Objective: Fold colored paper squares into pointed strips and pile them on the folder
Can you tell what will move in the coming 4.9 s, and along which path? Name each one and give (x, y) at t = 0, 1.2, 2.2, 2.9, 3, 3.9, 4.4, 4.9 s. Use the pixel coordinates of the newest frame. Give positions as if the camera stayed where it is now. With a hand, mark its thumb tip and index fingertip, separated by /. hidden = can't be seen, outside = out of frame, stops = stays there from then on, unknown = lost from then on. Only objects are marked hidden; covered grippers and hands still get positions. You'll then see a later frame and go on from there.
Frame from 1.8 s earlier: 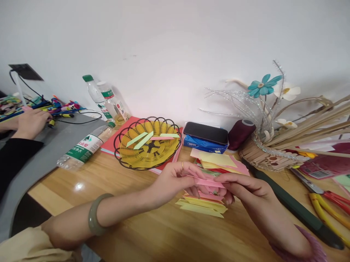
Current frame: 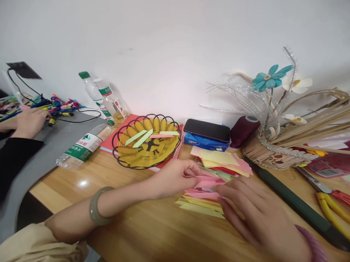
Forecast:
pink folded paper strip: (208, 183) (202, 201) hidden hidden hidden hidden hidden hidden
bunch of multicolored folded paper strips: (202, 196) (203, 209) (199, 202) (197, 204) (195, 200) (222, 153) (215, 162) (222, 168)
small bunch of green and pink paper strips: (149, 136) (149, 136) (149, 136) (150, 135) (150, 134) (161, 119) (200, 156) hidden
left hand: (198, 181)/(202, 182) (197, 199)/(203, 194) (193, 194)/(207, 173) (142, 142)/(148, 131) (143, 141)/(147, 133) (165, 122)/(162, 134) (205, 166)/(208, 164) (182, 142)/(184, 140)
right hand: (227, 197)/(214, 190) (216, 207)/(213, 213) (197, 216)/(195, 177) (207, 198)/(199, 193) (205, 198)/(201, 194) (211, 148)/(208, 151) (214, 148)/(204, 143) (215, 156)/(209, 148)

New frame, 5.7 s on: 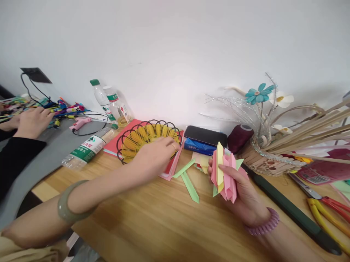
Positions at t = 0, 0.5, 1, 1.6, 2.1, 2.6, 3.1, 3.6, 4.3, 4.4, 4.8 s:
bunch of multicolored folded paper strips: (225, 172) (236, 177) (236, 191) (238, 191) (228, 193) (220, 188) (221, 184) (184, 168) (155, 140) (155, 141) (167, 148)
green folded paper strip: (190, 187) (190, 187) (190, 187) (196, 195) (221, 181) hidden hidden hidden hidden hidden hidden
green folded paper strip: (184, 169) (184, 169) (192, 169) (189, 189) hidden hidden hidden hidden hidden hidden hidden
yellow woven basket with black rim: (149, 143) (149, 143) (149, 143) (149, 143) (149, 143) (149, 143) (144, 131) (119, 121) (113, 116) (113, 117) (123, 130)
left hand: (166, 153)/(176, 152) (180, 148)/(177, 152) (183, 170)/(189, 166) (179, 189)/(190, 186) (219, 198)/(215, 169) (232, 216)/(215, 160) (145, 148)/(148, 148) (112, 139)/(116, 136) (106, 137)/(111, 135) (106, 138)/(113, 136) (122, 144)/(127, 141)
right hand: (218, 164)/(215, 158) (228, 169)/(224, 162) (228, 182)/(223, 176) (229, 180)/(224, 176) (224, 182)/(216, 178) unknown

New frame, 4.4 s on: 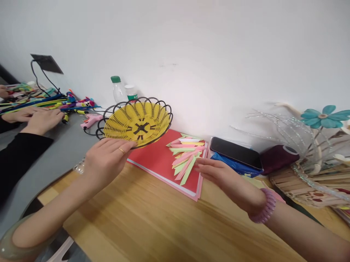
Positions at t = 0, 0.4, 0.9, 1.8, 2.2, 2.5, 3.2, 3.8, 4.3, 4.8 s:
yellow woven basket with black rim: (137, 123) (143, 137) (148, 138) stops
yellow paper sheet: (254, 187) (254, 187) (254, 187) (245, 183) (250, 201) (253, 235) (253, 234) (253, 233) stops
left hand: (130, 148)/(137, 146) (144, 154)/(149, 151) (142, 174)/(147, 173) (189, 190)/(187, 189) (243, 219)/(245, 213) (236, 232)/(232, 234) (229, 220)/(233, 223) (240, 225)/(243, 232) (236, 219)/(240, 227) (234, 217)/(240, 225)
right hand: (201, 163)/(198, 156) (185, 138)/(186, 133) (184, 203)/(182, 204) (270, 204)/(257, 186) (280, 237)/(256, 216) outside/(268, 254) (276, 241)/(280, 243) (273, 235)/(280, 241) (274, 237)/(281, 249) (275, 237)/(282, 250)

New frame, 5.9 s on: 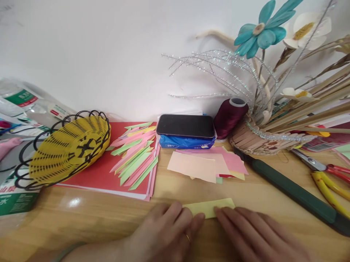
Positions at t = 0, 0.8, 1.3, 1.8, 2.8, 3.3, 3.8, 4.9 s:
yellow paper sheet: (208, 209) (206, 207) (228, 203) (206, 200) (223, 216) (226, 236) (205, 242) (198, 230)
left hand: (192, 230)/(203, 212) (187, 234)/(199, 215) (185, 240)/(192, 217) (180, 217)/(198, 198) (171, 209)/(184, 196) (205, 236)/(218, 224) (199, 252)/(205, 241) (186, 248)/(187, 234)

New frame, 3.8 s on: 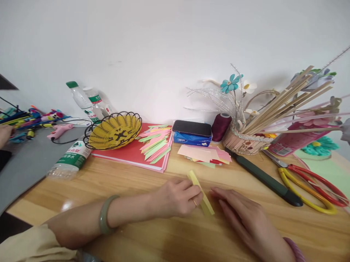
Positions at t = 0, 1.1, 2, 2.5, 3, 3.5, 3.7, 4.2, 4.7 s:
yellow paper sheet: (201, 193) (197, 184) (197, 178) (198, 177) (198, 178) (200, 178) (200, 178) (197, 189) (203, 210)
left hand: (197, 196)/(201, 194) (189, 191)/(190, 190) (183, 199)/(189, 193) (185, 201)/(191, 191) (186, 199)/(190, 193) (186, 198)/(190, 196) (186, 199)/(190, 197) (184, 190)/(187, 187) (190, 190)/(188, 188)
right hand: (223, 205)/(210, 192) (202, 198)/(196, 198) (199, 187)/(200, 194) (199, 187)/(201, 194) (201, 187)/(201, 194) (201, 188)/(200, 193) (202, 188)/(198, 188) (200, 213)/(187, 204) (200, 187)/(199, 186)

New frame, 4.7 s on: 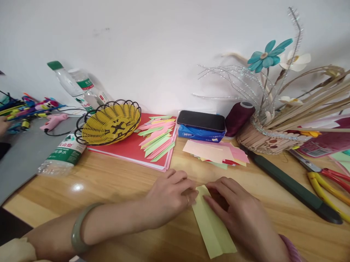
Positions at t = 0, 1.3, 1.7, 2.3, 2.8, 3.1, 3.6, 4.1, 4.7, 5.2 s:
yellow paper sheet: (212, 222) (212, 225) (211, 225) (213, 225) (213, 225) (205, 221) (208, 192) (204, 190) stops
left hand: (197, 197)/(195, 193) (196, 202)/(192, 203) (196, 201)/(193, 202) (194, 203)/(197, 199) (192, 208)/(199, 200) (190, 195)/(200, 195) (193, 221)/(190, 219) (190, 216)/(188, 215) (190, 220)/(192, 219) (195, 217)/(197, 216)
right hand: (209, 193)/(208, 191) (214, 210)/(198, 199) (215, 214)/(199, 201) (214, 201)/(196, 188) (230, 214)/(216, 213) (230, 230)/(217, 229) (217, 218)/(208, 216) (213, 208)/(210, 212) (210, 200)/(214, 209) (210, 200)/(214, 209)

